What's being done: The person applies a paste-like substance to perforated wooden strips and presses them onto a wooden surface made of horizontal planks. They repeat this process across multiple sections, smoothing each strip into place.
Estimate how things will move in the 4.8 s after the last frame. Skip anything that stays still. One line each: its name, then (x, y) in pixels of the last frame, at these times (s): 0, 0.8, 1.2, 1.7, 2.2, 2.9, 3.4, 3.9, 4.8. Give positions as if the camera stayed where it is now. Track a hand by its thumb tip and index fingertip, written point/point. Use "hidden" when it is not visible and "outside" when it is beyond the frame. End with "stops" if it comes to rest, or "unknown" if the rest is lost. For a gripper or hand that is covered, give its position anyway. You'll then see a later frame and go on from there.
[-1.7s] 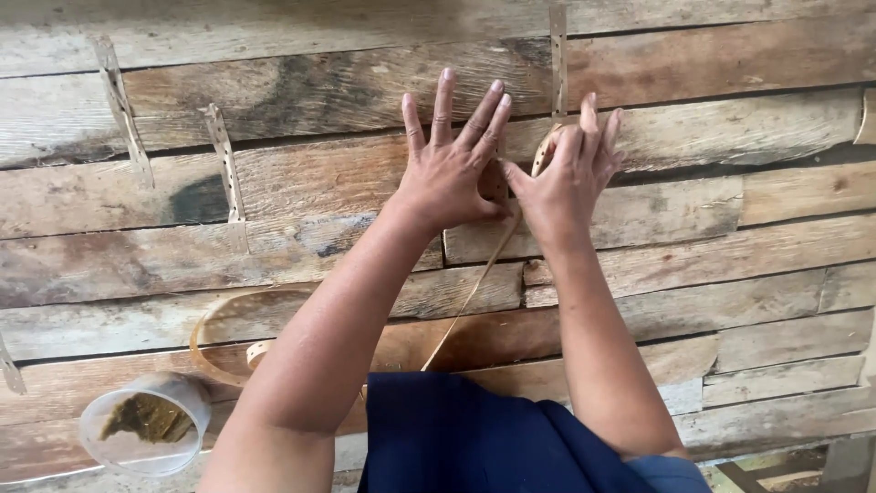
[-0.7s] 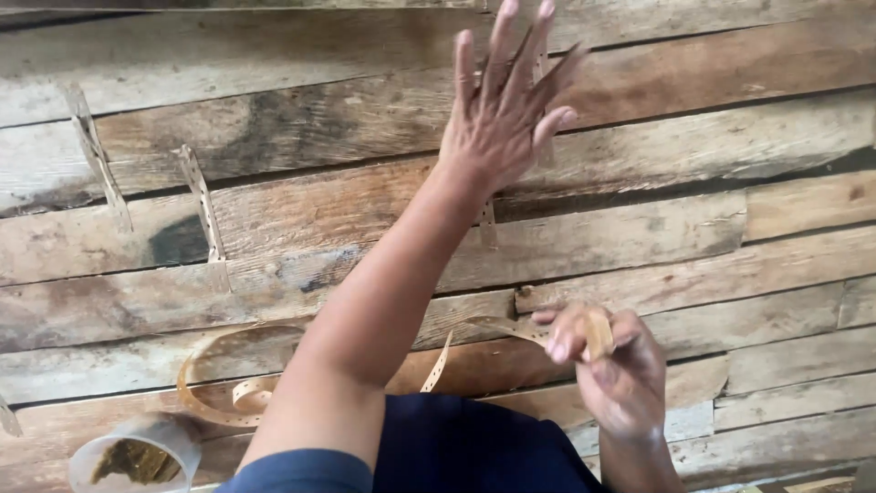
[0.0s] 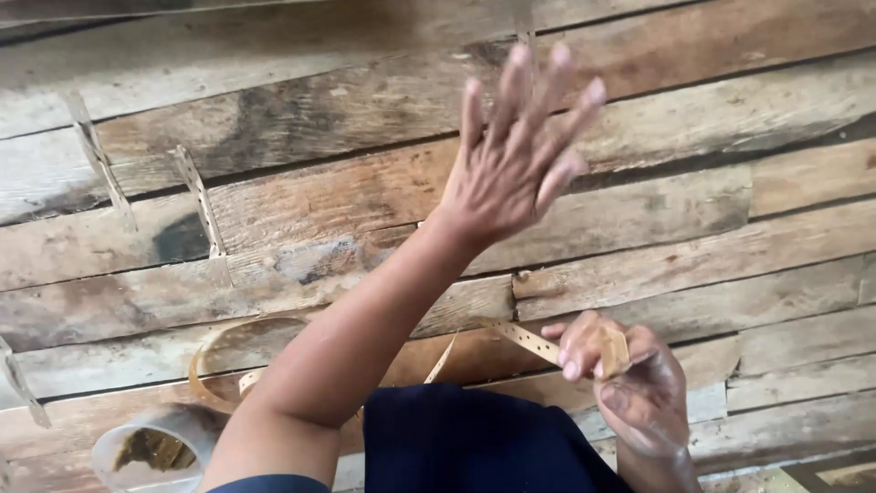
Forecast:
long perforated brown tape strip: (495, 326) outside outside (419, 437) (414, 434) (410, 418) (403, 422) (377, 418) (406, 375)
left hand: (572, 163)/(584, 101) outside (391, 371)/(396, 366) (404, 222)/(400, 211) (410, 219)/(384, 196) (431, 279)/(416, 213) (441, 321)/(412, 211) (443, 314)/(407, 212) (431, 322)/(402, 208)
right hand: (608, 391)/(608, 380) outside/(528, 476) (461, 479)/(455, 484) (423, 344)/(422, 355) (412, 339)/(411, 352) (429, 323)/(430, 337) (425, 325)/(425, 348) (418, 304)/(438, 308) (429, 256)/(466, 228)

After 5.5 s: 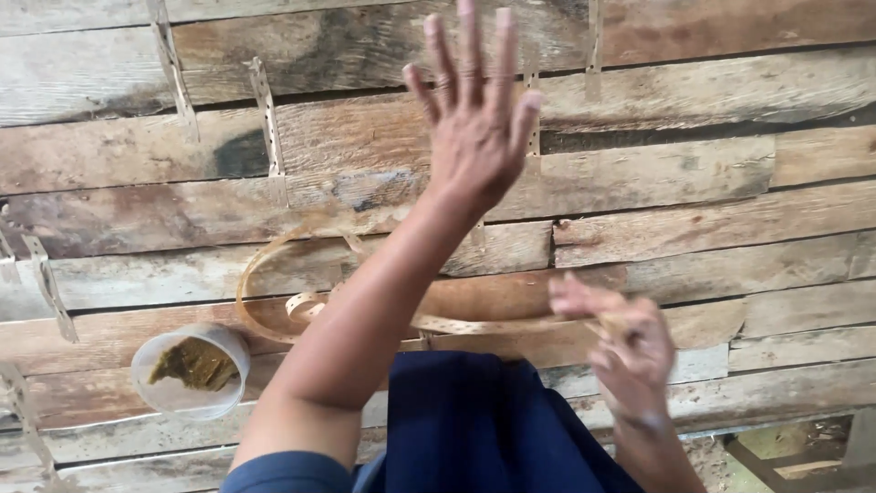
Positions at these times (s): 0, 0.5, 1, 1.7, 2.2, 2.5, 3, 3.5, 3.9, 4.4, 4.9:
long perforated brown tape strip: (445, 325) (465, 337) (477, 421) outside (414, 488) (443, 457) (506, 357) (476, 374) outside (587, 456) (556, 374)
clear plastic tub with brown sponge-like paste: (190, 371) (190, 371) (190, 371) (408, 373) (518, 376) stops
left hand: (536, 92)/(504, 24) (572, 171)/(580, 118) (253, 344)/(212, 317) (332, 395)/(314, 372) outside/(566, 459) (521, 486)/(533, 466) (480, 385)/(489, 405) (485, 388)/(491, 420) outside outside (542, 308)/(546, 295)
right hand: (587, 340)/(597, 341) (657, 401)/(654, 367) (658, 435)/(673, 420) outside outside outside/(765, 475) (694, 272)/(727, 225) (492, 383)/(486, 354) (527, 387)/(513, 354) (619, 457)/(605, 388) (574, 420)/(566, 410)

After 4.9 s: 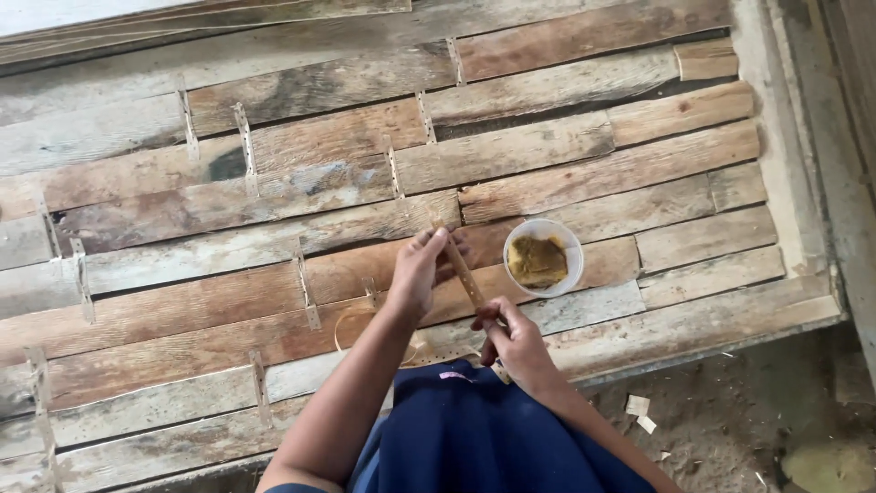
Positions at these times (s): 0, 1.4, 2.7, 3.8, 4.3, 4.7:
long perforated brown tape strip: (468, 285) (468, 237) (470, 255) (460, 260) (473, 292) (470, 279)
left hand: (446, 232)/(453, 229) (456, 172)/(451, 159) (475, 222)/(460, 170) (479, 235)/(457, 164) (515, 172)/(513, 142) (495, 117)/(481, 89)
right hand: (488, 320)/(479, 312) (473, 266)/(464, 258) (474, 267)/(462, 263) (462, 264)/(456, 254) (474, 301)/(463, 289) (478, 294)/(470, 283)

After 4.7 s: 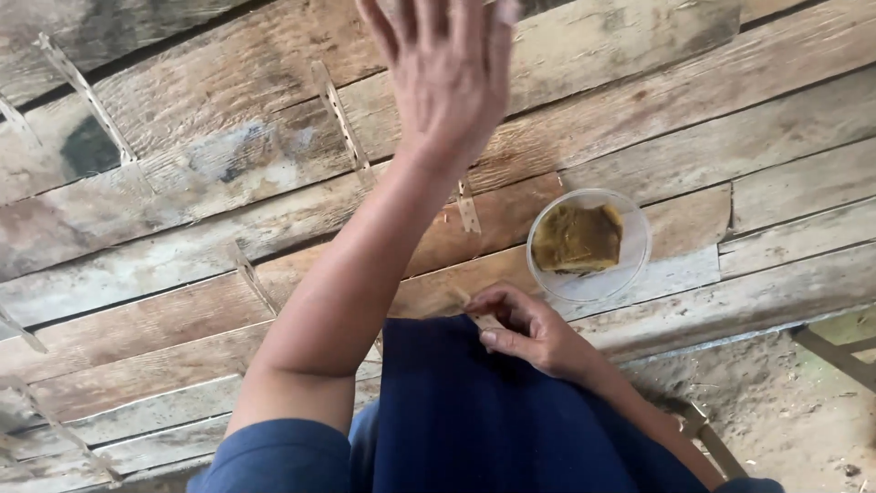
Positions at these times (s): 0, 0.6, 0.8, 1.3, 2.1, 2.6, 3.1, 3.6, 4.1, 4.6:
long perforated brown tape strip: (472, 307) (489, 321) (493, 332) (537, 322) (582, 321) (536, 289) outside outside (736, 436) (811, 350)
left hand: (505, 15)/outside (520, 41)/outside (517, 49)/outside (506, 175)/(509, 132) (509, 334)/(511, 336) (539, 290)/(540, 298) outside outside (709, 406)/(708, 363) (825, 308)/(824, 285)
right hand: (484, 335)/(472, 312) (492, 346)/(479, 321) (496, 348)/(485, 320) (539, 371)/(528, 339) (842, 294)/outside (566, 309)/(547, 269) (555, 306)/(546, 258) outside (763, 475)/(762, 433) (822, 359)/(807, 339)

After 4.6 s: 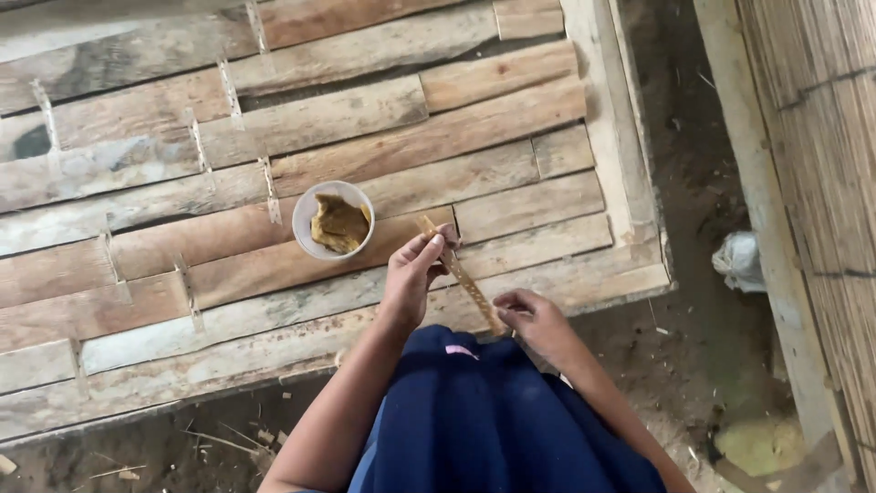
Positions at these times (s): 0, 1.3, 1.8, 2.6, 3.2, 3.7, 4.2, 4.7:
long perforated brown tape strip: (472, 290) (506, 79) (510, 87) (458, 40) (474, 132) (621, 91) (562, 164) (556, 107)
left hand: (443, 237)/(451, 229) (398, 1)/outside (435, 13)/outside (407, 104)/(399, 61) (417, 97)/(423, 62) (441, 102)/(432, 57) (446, 100)/(436, 57) (446, 76)/(439, 34)
right hand: (497, 309)/(493, 299) (517, 6)/(521, 14) outside/(546, 1) (445, 91)/(461, 65) (461, 58)/(473, 43) outside (570, 55)/(592, 42) (557, 11)/outside

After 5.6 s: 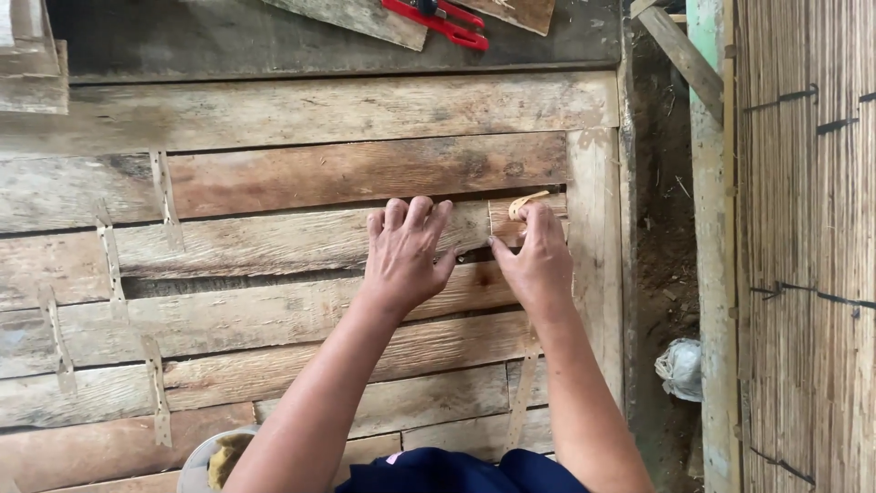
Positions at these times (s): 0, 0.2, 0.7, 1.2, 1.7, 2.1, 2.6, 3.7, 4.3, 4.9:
long perforated brown tape strip: (527, 363) (529, 362) (530, 356) (530, 360) (523, 315) (528, 350) (527, 340) (511, 308) (508, 306) (504, 313)
left hand: (450, 255)/(445, 209) (450, 256)/(445, 209) (447, 216)/(450, 192) (475, 186)/(471, 140) (479, 182)/(487, 167) (472, 201)/(476, 192) (463, 221)/(462, 200) (472, 224)/(497, 163) (472, 230)/(498, 177) (481, 215)/(497, 178)
right hand: (491, 245)/(518, 221) (489, 246)/(517, 223) (493, 243)/(520, 228) (496, 246)/(520, 229) (508, 227)/(512, 231) (494, 234)/(510, 230) (494, 232)/(519, 225) (500, 208)/(496, 212) (493, 220)/(491, 225) (501, 281)/(492, 297)

